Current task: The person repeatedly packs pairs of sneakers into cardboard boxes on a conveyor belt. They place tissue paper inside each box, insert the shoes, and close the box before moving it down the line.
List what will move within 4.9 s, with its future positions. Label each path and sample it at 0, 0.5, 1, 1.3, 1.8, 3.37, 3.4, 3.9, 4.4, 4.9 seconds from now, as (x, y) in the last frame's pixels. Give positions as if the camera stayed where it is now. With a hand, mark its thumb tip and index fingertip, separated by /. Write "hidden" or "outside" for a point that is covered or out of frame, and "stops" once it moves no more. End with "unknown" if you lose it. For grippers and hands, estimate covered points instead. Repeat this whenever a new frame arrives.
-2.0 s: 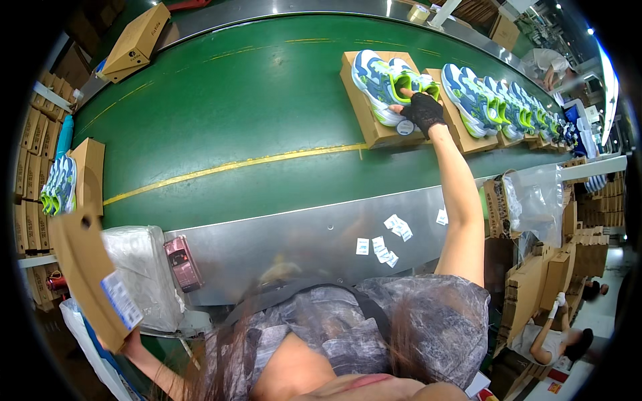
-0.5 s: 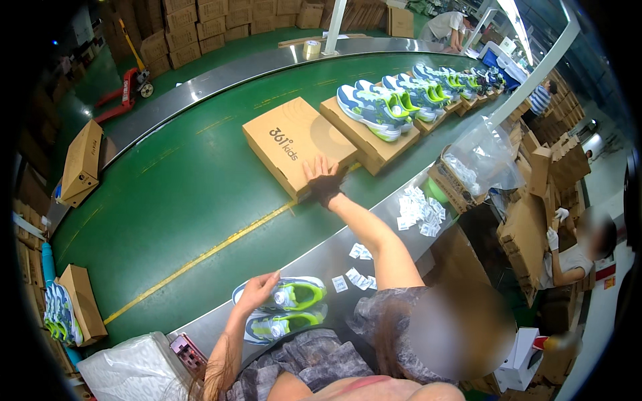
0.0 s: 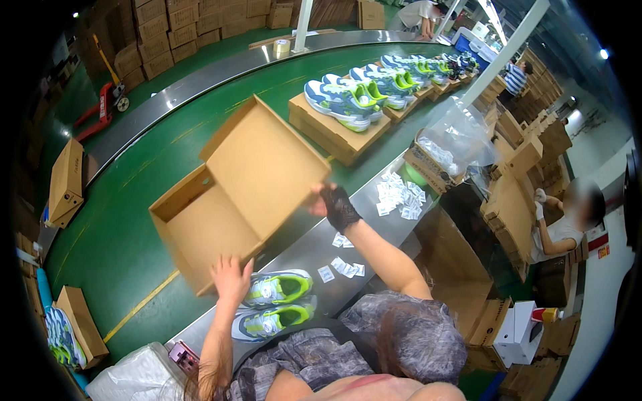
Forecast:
brown cardboard shoebox: (236, 195) (232, 213) stops
blue and lime sneaker: (273, 321) (273, 321) (273, 321) (273, 321) (273, 321) (273, 321) (273, 321) (264, 323) (196, 252) (190, 301)
small white desiccant packet: (326, 274) (284, 265) (221, 249) (129, 359) hidden hidden hidden hidden hidden hidden
patterned white tissue sheet: hidden hidden (144, 396) (147, 399) (131, 347) (205, 240) (200, 243) (230, 225) (197, 248) (199, 220)
left hand: (249, 264)/(237, 256) (156, 336)/(157, 332) (168, 391)/(169, 395) (168, 393)/(172, 398) (114, 339)/(104, 334) (153, 295)/(130, 295) (140, 292)/(115, 297) (181, 280)/(187, 281) (145, 305)/(144, 306) (160, 258)/(162, 252)
right hand: (317, 191)/(315, 182) (325, 273)/(323, 269) (233, 244)/(232, 226) outside (184, 353)/(139, 297) (343, 156)/(353, 133) (335, 158)/(340, 132) (295, 315)/(279, 312) (222, 249)/(223, 226) (200, 287)/(189, 271)

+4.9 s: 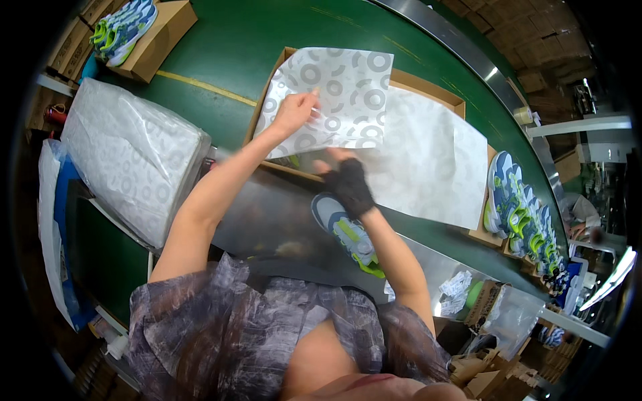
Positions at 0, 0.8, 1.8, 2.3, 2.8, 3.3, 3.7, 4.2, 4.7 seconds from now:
brown cardboard shoebox: (356, 120) (356, 120) (356, 120) (366, 135) (358, 135) (200, 155) (96, 262) (114, 304) hidden
blue and lime sneaker: (346, 233) (356, 237) (332, 116) (367, 123) hidden hidden hidden hidden hidden
patterned white tissue sheet: (381, 130) (346, 121) (346, 121) (346, 121) hidden hidden hidden hidden hidden
left hand: (325, 105)/(326, 102) (328, 248)/(350, 209) (327, 122)/(309, 117) (309, 113)/(315, 118) (327, 110)/(339, 120) (123, 154)/(155, 138) (100, 284)/(116, 268) (244, 219)/(253, 218) (337, 261)/(335, 262)
right hand: (321, 166)/(330, 145) (376, 259)/(369, 262) (345, 255)/(341, 239) (387, 207)/(407, 181) (398, 201)/(394, 162) (362, 222)/(369, 203) (364, 254)/(372, 239) (395, 274)/(398, 272) (328, 263)/(349, 253)

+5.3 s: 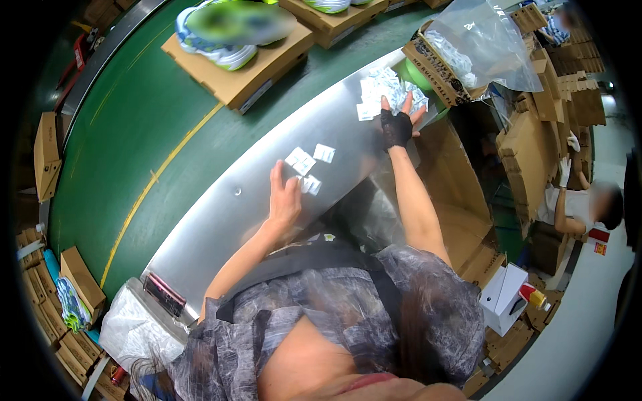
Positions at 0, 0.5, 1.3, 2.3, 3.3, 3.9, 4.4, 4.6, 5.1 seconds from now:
small white desiccant packet: hidden hidden (212, 183) (217, 182) (189, 261) (188, 199) (160, 192) (152, 196) (134, 206)
pile of white desiccant packets: (391, 95) (339, 135) (328, 151) stops
brown cardboard shoebox: (243, 65) (243, 65) (243, 65) (243, 65) (243, 65) (243, 65) (149, 128) (144, 124) (155, 157)
blue and lime sneaker: (216, 38) (216, 38) (216, 38) (216, 38) (214, 42) (244, 238) stops
blue and lime sneaker: (259, 22) (259, 22) (259, 22) (259, 22) (214, 10) (203, 223) stops
left hand: (297, 183)/(296, 178) (310, 134)/(307, 130) (227, 170)/(218, 164) (226, 166)/(222, 163) (179, 269)/(182, 265) (178, 204)/(180, 205) (153, 202)/(152, 198) (149, 191)/(145, 185) (142, 222)/(131, 217)
right hand: (382, 101)/(412, 93) (325, 147)/(336, 116) (410, 143)/(413, 139) (417, 151)/(421, 145) (258, 17)/(256, 9) (218, 212)/(215, 199) (189, 152)/(172, 125) (217, 99)/(215, 85) (239, 110)/(254, 125)

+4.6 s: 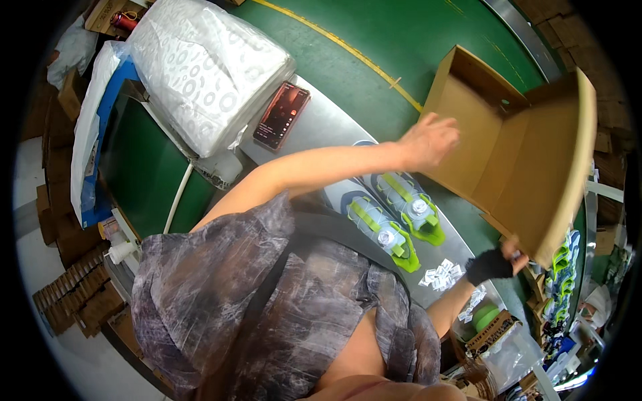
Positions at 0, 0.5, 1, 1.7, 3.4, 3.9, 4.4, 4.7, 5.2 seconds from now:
small white desiccant packet: (426, 127) (408, 91) (390, 60) (390, 60) hidden hidden hidden hidden hidden
brown cardboard shoebox: (507, 150) (465, 138) (450, 108) (452, 120) stops
blue and lime sneaker: (373, 223) (373, 223) (373, 223) (373, 223) (365, 212) (532, 132) (469, 96) hidden hidden
patterned white tissue sheet: hidden hidden (206, 75) (261, 45) (460, 136) (431, 85) (430, 90) (450, 82) (423, 88)
left hand: (447, 144)/(453, 138) (418, 131)/(420, 111) (221, 84)/(215, 84) outside (385, 72)/(382, 71) (353, 38)/(348, 40) (345, 14)/(341, 20) (427, 45)/(424, 53) (405, 112)/(408, 89)
right hand: (514, 241)/(524, 241) (488, 224)/(472, 230) (401, 98)/(414, 99) (376, 140)/(398, 101) (375, 251)/(384, 235) (532, 174)/(529, 158) (492, 119)/(485, 117) (390, 96)/(389, 99) (487, 211)/(486, 195)

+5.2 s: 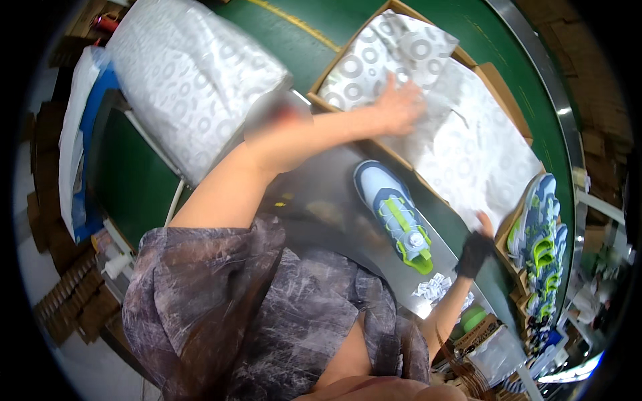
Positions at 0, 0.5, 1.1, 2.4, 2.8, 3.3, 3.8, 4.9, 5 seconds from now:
brown cardboard shoebox: (421, 115) (421, 115) (438, 125) (442, 158) (351, 167) (130, 246) (130, 246) hidden hidden
blue and lime sneaker: (394, 216) (403, 221) (410, 63) hidden hidden hidden hidden hidden hidden
brown cardboard shoebox: (512, 246) (512, 246) (512, 246) (512, 246) (512, 246) (512, 246) (512, 246) (509, 188) (509, 188)
blue and lime sneaker: (532, 221) (532, 221) (532, 221) (532, 221) (532, 221) (532, 221) (534, 209) (356, 229) (356, 229)
blue and lime sneaker: (548, 227) (548, 227) (548, 227) (548, 227) (548, 227) (548, 227) (549, 229) (393, 210) (393, 210)
left hand: (410, 135)/(414, 110) (381, 231)/(416, 205) (417, 53)/(409, 60) (410, 123)/(421, 132) (222, 132)/(247, 132) (139, 188)/(166, 162) (319, 184)/(322, 182) (420, 214)/(403, 198) (421, 214)/(407, 194)
right hand: (480, 235)/(481, 219) (442, 257)/(430, 257) (442, 188)/(438, 190) (439, 244)/(451, 211) outside outside (516, 246)/(536, 234) (480, 216)/(500, 201) (478, 215)/(499, 200)

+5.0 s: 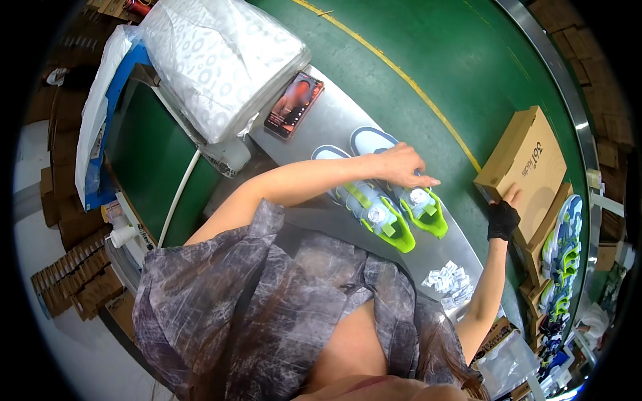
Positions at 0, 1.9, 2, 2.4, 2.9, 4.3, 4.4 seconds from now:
brown cardboard shoebox: (524, 172) (477, 115) stops
patterned white tissue sheet: hidden (226, 35) (291, 52) (454, 73) (467, 120) (483, 129) (471, 132)
left hand: (433, 186)/(419, 170) outside outside (459, 134)/(466, 101) (374, 36)/(351, 31) (443, 98)/(449, 88) (428, 124)/(447, 95)
right hand: (494, 200)/(514, 184) (379, 159)/(407, 108) (368, 144)/(415, 70) (556, 205)/(563, 218) (518, 272)/(533, 292) (461, 149)/(482, 140) (467, 172)/(489, 165)

